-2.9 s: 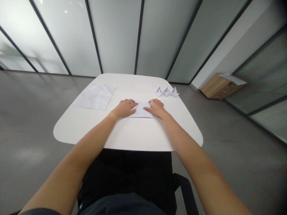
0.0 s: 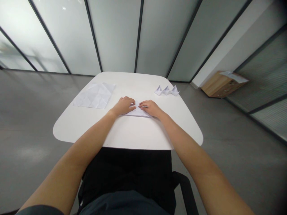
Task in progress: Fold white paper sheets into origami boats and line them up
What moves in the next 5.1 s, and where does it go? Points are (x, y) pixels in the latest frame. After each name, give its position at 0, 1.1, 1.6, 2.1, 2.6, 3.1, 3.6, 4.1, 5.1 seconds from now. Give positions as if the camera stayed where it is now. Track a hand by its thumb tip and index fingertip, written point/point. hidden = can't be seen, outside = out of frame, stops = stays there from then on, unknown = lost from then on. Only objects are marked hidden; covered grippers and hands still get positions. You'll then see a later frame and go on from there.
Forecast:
left hand: (135, 107)/(134, 105) (135, 109)/(136, 106) (135, 108)/(135, 106) (135, 111)/(136, 110) (134, 113)/(135, 111) (129, 108)/(130, 106) (127, 109)/(130, 105) (126, 107)/(127, 107) (134, 109)/(130, 108)
right hand: (141, 108)/(138, 107) (144, 108)/(141, 108) (145, 109)/(141, 109) (140, 111)/(139, 111) (138, 113)/(137, 111) (143, 109)/(139, 108) (145, 109)/(141, 104) (145, 108)/(141, 108) (139, 109)/(139, 107)

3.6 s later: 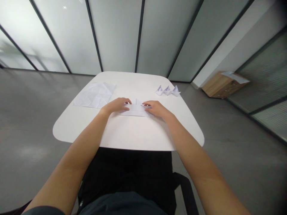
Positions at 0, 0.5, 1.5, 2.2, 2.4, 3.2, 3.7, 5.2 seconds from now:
left hand: (128, 109)/(130, 105) (127, 107)/(128, 107) (135, 109)/(130, 108) (135, 107)/(129, 108) (135, 106)/(130, 107) (134, 108)/(132, 102) (133, 110)/(132, 100) (126, 106)/(134, 106)
right hand: (146, 109)/(141, 104) (146, 109)/(142, 108) (139, 109)/(139, 107) (139, 108)/(140, 106) (139, 108)/(140, 105) (142, 109)/(140, 103) (143, 110)/(140, 100) (149, 107)/(145, 107)

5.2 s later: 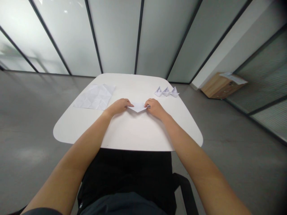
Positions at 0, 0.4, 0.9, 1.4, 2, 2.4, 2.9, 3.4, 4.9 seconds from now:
left hand: (125, 107)/(134, 107) (128, 108)/(135, 106) (126, 107)/(132, 105) (123, 106)/(126, 107) (126, 104)/(127, 100) (127, 105)/(132, 100) (133, 105)/(135, 104) (133, 106)/(133, 102) (136, 105)/(139, 97)
right hand: (148, 108)/(145, 108) (144, 110)/(138, 107) (145, 109)/(140, 109) (148, 107)/(147, 108) (147, 106)/(146, 103) (148, 106)/(145, 102) (139, 107)/(136, 106) (143, 106)/(142, 105) (142, 102)/(144, 102)

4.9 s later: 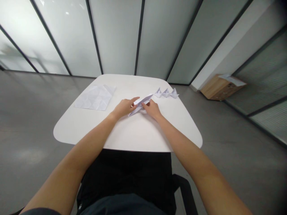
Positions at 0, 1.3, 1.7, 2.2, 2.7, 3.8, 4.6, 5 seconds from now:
left hand: (137, 106)/(139, 98) (129, 101)/(134, 95) (128, 104)/(134, 102) (129, 103)/(134, 101) (129, 107)/(133, 105) (134, 110)/(136, 108) (135, 114)/(136, 110) (137, 114)/(136, 110)
right hand: (142, 103)/(145, 103) (147, 100)/(145, 98) (145, 104)/(143, 103) (146, 104)/(143, 105) (147, 107)/(143, 106) (141, 110)/(138, 108) (142, 112)/(140, 112) (144, 112)/(143, 112)

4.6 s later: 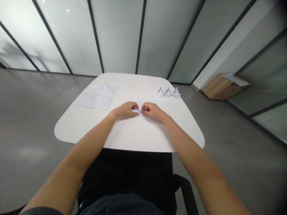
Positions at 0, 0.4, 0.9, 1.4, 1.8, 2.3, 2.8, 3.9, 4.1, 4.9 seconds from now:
folded white paper sheet: (140, 109) (140, 109) (139, 109) (139, 110) (138, 109) (139, 109) (139, 109) (143, 102) (143, 103) (138, 113)
left hand: (137, 114)/(137, 110) (138, 114)/(138, 109) (137, 109)/(137, 106) (137, 110)/(138, 111) (135, 111)/(136, 112) (137, 113)/(138, 112) (137, 109)/(137, 111) (140, 101)/(141, 96) (140, 101)/(141, 95) (134, 108)/(135, 105)
right hand: (144, 112)/(142, 111) (145, 112)/(144, 112) (143, 112)/(141, 109) (143, 112)/(140, 112) (142, 112)/(140, 112) (141, 116)/(139, 112) (140, 114)/(139, 112) (145, 101)/(143, 99) (146, 99)/(144, 99) (141, 108)/(140, 105)

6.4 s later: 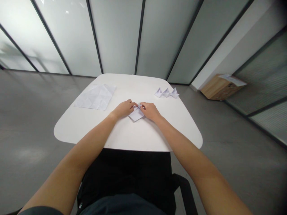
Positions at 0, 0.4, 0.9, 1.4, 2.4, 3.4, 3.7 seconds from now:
left hand: (133, 107)/(137, 106) (134, 108)/(139, 108) (134, 110)/(140, 110) (131, 107)/(134, 106) (132, 108)/(132, 107) (125, 108)/(128, 107) (124, 108)/(127, 109)
right hand: (141, 107)/(139, 105) (141, 107)/(139, 105) (141, 106)/(139, 106) (139, 109)/(137, 110) (142, 109)/(140, 106) (146, 110)/(144, 109) (148, 111)/(145, 111)

